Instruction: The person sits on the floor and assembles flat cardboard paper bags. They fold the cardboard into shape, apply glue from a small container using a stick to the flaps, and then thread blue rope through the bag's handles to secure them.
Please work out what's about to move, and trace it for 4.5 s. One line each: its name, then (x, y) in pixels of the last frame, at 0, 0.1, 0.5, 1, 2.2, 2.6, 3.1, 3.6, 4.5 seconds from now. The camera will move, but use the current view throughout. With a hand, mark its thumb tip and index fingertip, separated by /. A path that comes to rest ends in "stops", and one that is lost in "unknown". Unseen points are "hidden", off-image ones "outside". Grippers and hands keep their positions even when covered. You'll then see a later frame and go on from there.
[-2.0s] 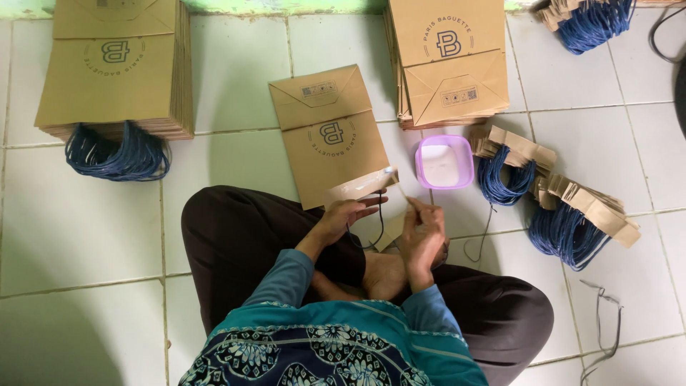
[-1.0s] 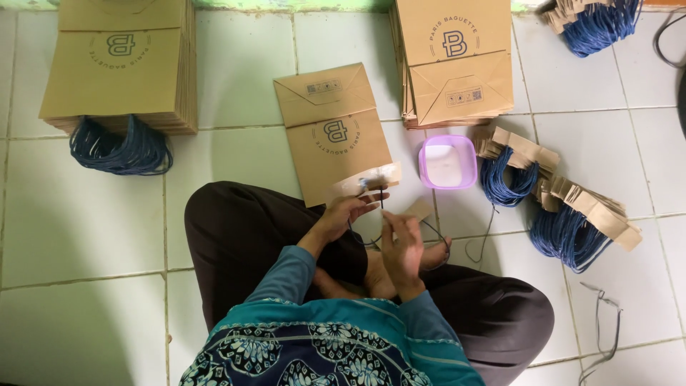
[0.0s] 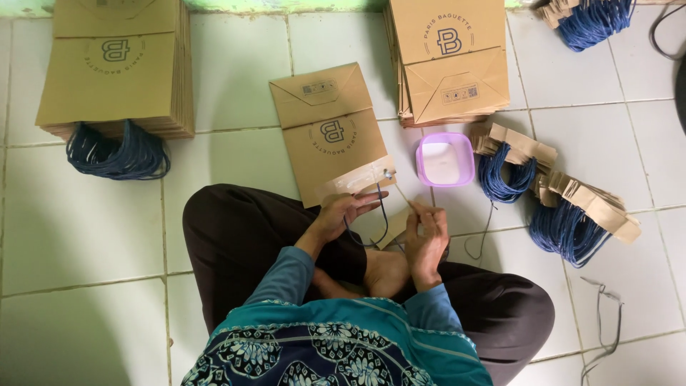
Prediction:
thin wooden glue stick: (403, 194) (405, 193) (399, 196) (372, 200) (364, 199) (356, 201) (358, 201) (351, 204) (358, 202)
left hand: (362, 204)/(376, 182) (363, 205)/(377, 185) (363, 205)/(378, 186) (359, 203)/(376, 184) (360, 206)/(375, 174) (367, 206)/(378, 184) (362, 203)/(377, 176) (361, 209)/(376, 178) (371, 209)/(378, 201)
right hand: (414, 213)/(411, 203) (416, 213)/(413, 204) (412, 212)/(407, 203) (388, 217)/(383, 211) (380, 217)/(372, 210) (378, 214)/(370, 209) (380, 215)/(373, 210) (376, 218)/(368, 213) (380, 214)/(372, 212)

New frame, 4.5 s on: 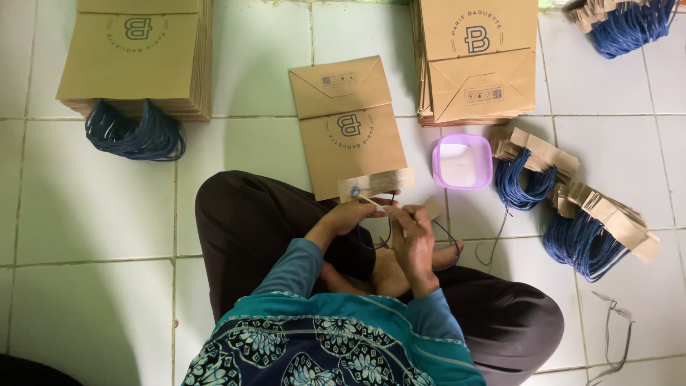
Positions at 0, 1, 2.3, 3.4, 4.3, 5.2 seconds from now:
brown paper bag with logo: (347, 127) (347, 127) (347, 127) (346, 110) stops
blue rope handle with cardboard strip: (376, 183) (375, 182) (388, 171) (360, 190) (378, 168) (377, 175)
thin wooden glue stick: (372, 200) (409, 195) (465, 181) stops
left hand: (385, 209)/(393, 201) (376, 214)/(393, 181) (385, 208)/(395, 184) (352, 160)/(354, 159) (357, 162)/(357, 163) (360, 171)/(360, 169)
right hand: (394, 215)/(386, 212) (425, 210)/(420, 203) (410, 205)/(404, 206) (378, 210)/(385, 219) (376, 191)/(373, 204) (397, 182)/(394, 177)

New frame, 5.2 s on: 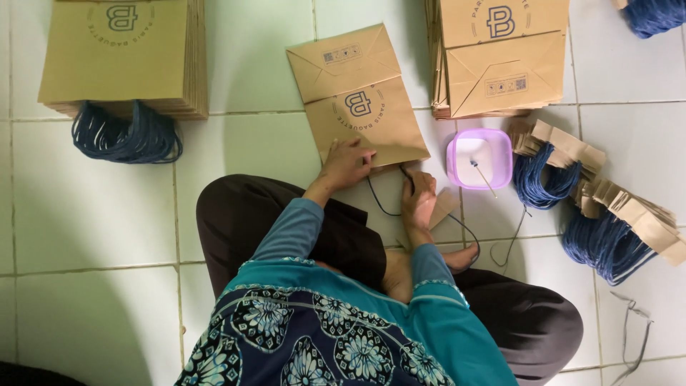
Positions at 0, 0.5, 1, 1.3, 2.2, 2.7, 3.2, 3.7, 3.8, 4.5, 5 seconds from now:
blue rope handle with cardboard strip: (387, 170) (385, 170) (385, 170) (385, 170) (385, 171) (384, 172) (386, 171) (387, 171) (387, 170) (374, 186) (375, 174)
right hand: (409, 178)/(406, 172) (407, 178)/(403, 172) (408, 177)/(404, 172) (408, 179)/(404, 172) (409, 178)/(403, 172) (403, 182)/(399, 171) (371, 192)/(366, 184) (370, 192)/(367, 185) (369, 192)/(367, 184) (382, 172)/(391, 159) (380, 167)/(395, 148)

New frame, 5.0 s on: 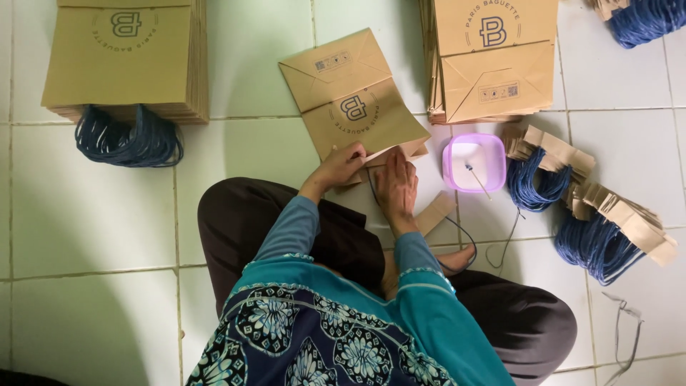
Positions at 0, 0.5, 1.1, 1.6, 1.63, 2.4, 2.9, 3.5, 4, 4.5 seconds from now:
blue rope handle with cardboard strip: (372, 178) (384, 161) (382, 165) (383, 172) stops
right hand: (377, 171)/(391, 153) (408, 176)/(406, 172) (407, 176)/(405, 172) (408, 177)/(405, 172) (408, 177)/(405, 172) (409, 177)/(405, 172) (409, 177)/(405, 171) (409, 177)/(406, 173) (409, 177)/(407, 173) (401, 184)/(401, 175)

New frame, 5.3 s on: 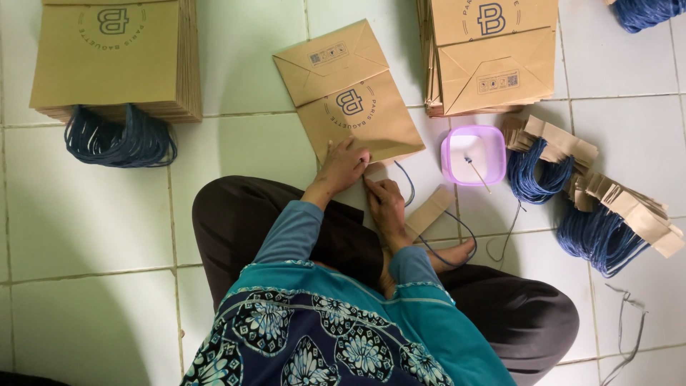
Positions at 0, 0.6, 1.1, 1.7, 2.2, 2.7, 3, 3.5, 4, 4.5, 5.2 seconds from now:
blue rope handle with cardboard strip: (384, 166) (383, 167) (383, 167) (407, 184) (405, 185) stops
left hand: (365, 164)/(366, 159) (366, 164)/(367, 159) (364, 162)/(370, 150) (367, 158)/(367, 156) (368, 189)/(366, 186) (361, 174)/(357, 150) (362, 179)/(360, 151) (364, 179)/(359, 152) (359, 187)/(357, 158) (356, 200)/(351, 171) (362, 151)/(356, 129)
right hand: (369, 188)/(366, 179) (369, 188)/(365, 179) (370, 188)/(365, 179) (361, 181)/(366, 160) (364, 181)/(366, 177) (363, 177)/(363, 176) (383, 138)/(393, 118) (380, 140)/(388, 119) (357, 158)/(365, 135) (344, 166)/(347, 146) (358, 182)/(359, 160)

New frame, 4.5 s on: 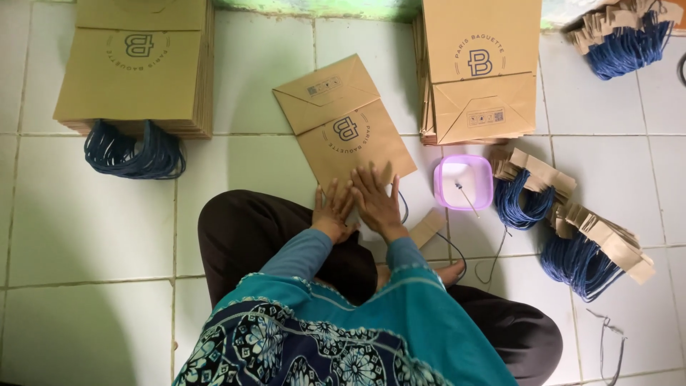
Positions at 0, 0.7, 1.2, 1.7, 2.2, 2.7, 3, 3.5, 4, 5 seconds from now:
blue rope handle with cardboard strip: (426, 229) (426, 229) (426, 229) (426, 229) (423, 236) (411, 227) (399, 216) (400, 207) (385, 201) (359, 193)
left hand: (359, 223)/(355, 195) (366, 177)/(361, 157) (370, 182)/(371, 160) (372, 188)/(377, 167) (375, 199)/(377, 186) (414, 241)/(409, 226) (387, 214)/(390, 203) (388, 211)/(401, 208) (379, 212)/(400, 205) (374, 216)/(386, 194)
right hand: (350, 190)/(353, 172) (362, 206)/(363, 186) (368, 197)/(379, 173) (370, 204)/(378, 188) (451, 241)/(453, 236) (441, 239)/(438, 233) (421, 241)/(420, 232) (483, 209)/(487, 204) (482, 205)/(482, 202) (487, 214)/(485, 208)

